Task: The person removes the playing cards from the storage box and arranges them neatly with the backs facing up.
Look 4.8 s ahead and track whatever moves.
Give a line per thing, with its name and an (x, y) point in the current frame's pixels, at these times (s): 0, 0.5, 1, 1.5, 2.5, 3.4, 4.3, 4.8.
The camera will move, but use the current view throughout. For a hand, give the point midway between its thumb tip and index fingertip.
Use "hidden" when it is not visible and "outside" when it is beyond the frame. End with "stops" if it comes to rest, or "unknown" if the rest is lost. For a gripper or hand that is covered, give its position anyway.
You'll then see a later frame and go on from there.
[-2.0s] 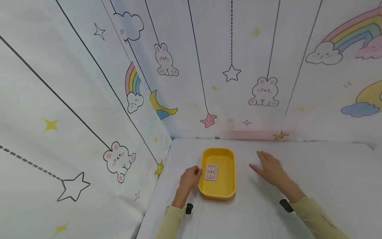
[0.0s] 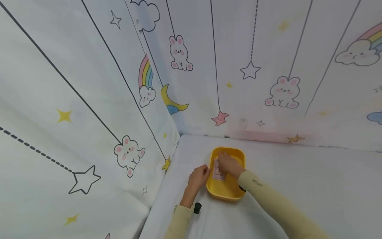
pink-backed playing card: (219, 169) (223, 168) (242, 168) (264, 178) (264, 182) stops
right hand: (221, 163) (227, 162) (244, 162) (265, 172) (267, 179) (263, 171) (223, 160) (222, 172)

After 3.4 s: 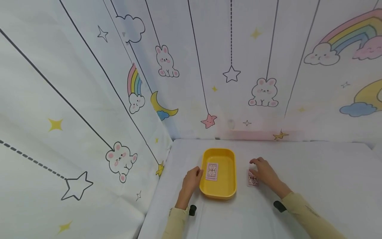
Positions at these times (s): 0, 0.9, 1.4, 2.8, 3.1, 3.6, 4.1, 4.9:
pink-backed playing card: (212, 171) (212, 171) (212, 171) (211, 167) (211, 167) (214, 167) (228, 167) (250, 170)
right hand: (252, 168) (213, 160) (214, 172) (215, 163) (214, 161) (219, 162) (231, 161) (255, 165)

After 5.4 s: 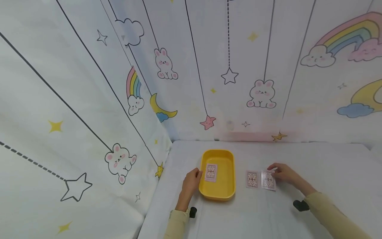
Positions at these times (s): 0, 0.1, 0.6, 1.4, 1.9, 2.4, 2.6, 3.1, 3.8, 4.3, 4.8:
right hand: (272, 173) (272, 173) (270, 175) (271, 177) (271, 174) (256, 162) (247, 159) (223, 157) (214, 169) (214, 172) (214, 164)

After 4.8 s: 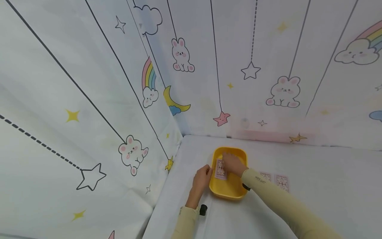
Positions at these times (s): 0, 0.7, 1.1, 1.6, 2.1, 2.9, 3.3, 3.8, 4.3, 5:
pink-backed playing card: (221, 168) (225, 165) (231, 166) (245, 166) (260, 166) (283, 171) (296, 178) (301, 185) stops
right hand: (226, 163) (230, 160) (236, 161) (249, 161) (265, 161) (289, 166) (301, 173) (306, 180) (306, 182) (306, 185)

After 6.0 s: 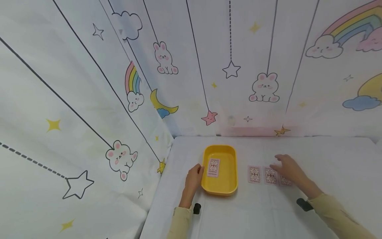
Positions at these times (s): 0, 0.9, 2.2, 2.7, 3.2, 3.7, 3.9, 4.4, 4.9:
pink-backed playing card: (213, 167) (213, 167) (213, 167) (211, 166) (212, 164) (217, 160) (217, 160) (226, 161) (237, 161)
right hand: (275, 163) (236, 157) (216, 167) (215, 164) (216, 159) (220, 155) (220, 155) (229, 156) (240, 155)

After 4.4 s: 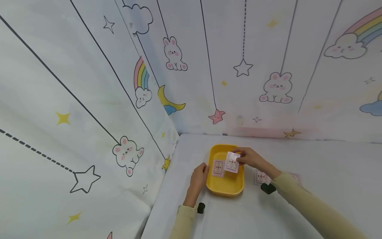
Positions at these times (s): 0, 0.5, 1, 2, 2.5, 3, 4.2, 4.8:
pink-backed playing card: (232, 162) (244, 163) (256, 164) (285, 171) (301, 177) (313, 184) stops
right hand: (235, 157) (247, 157) (260, 159) (290, 166) (306, 171) (317, 178) (317, 181) (314, 177)

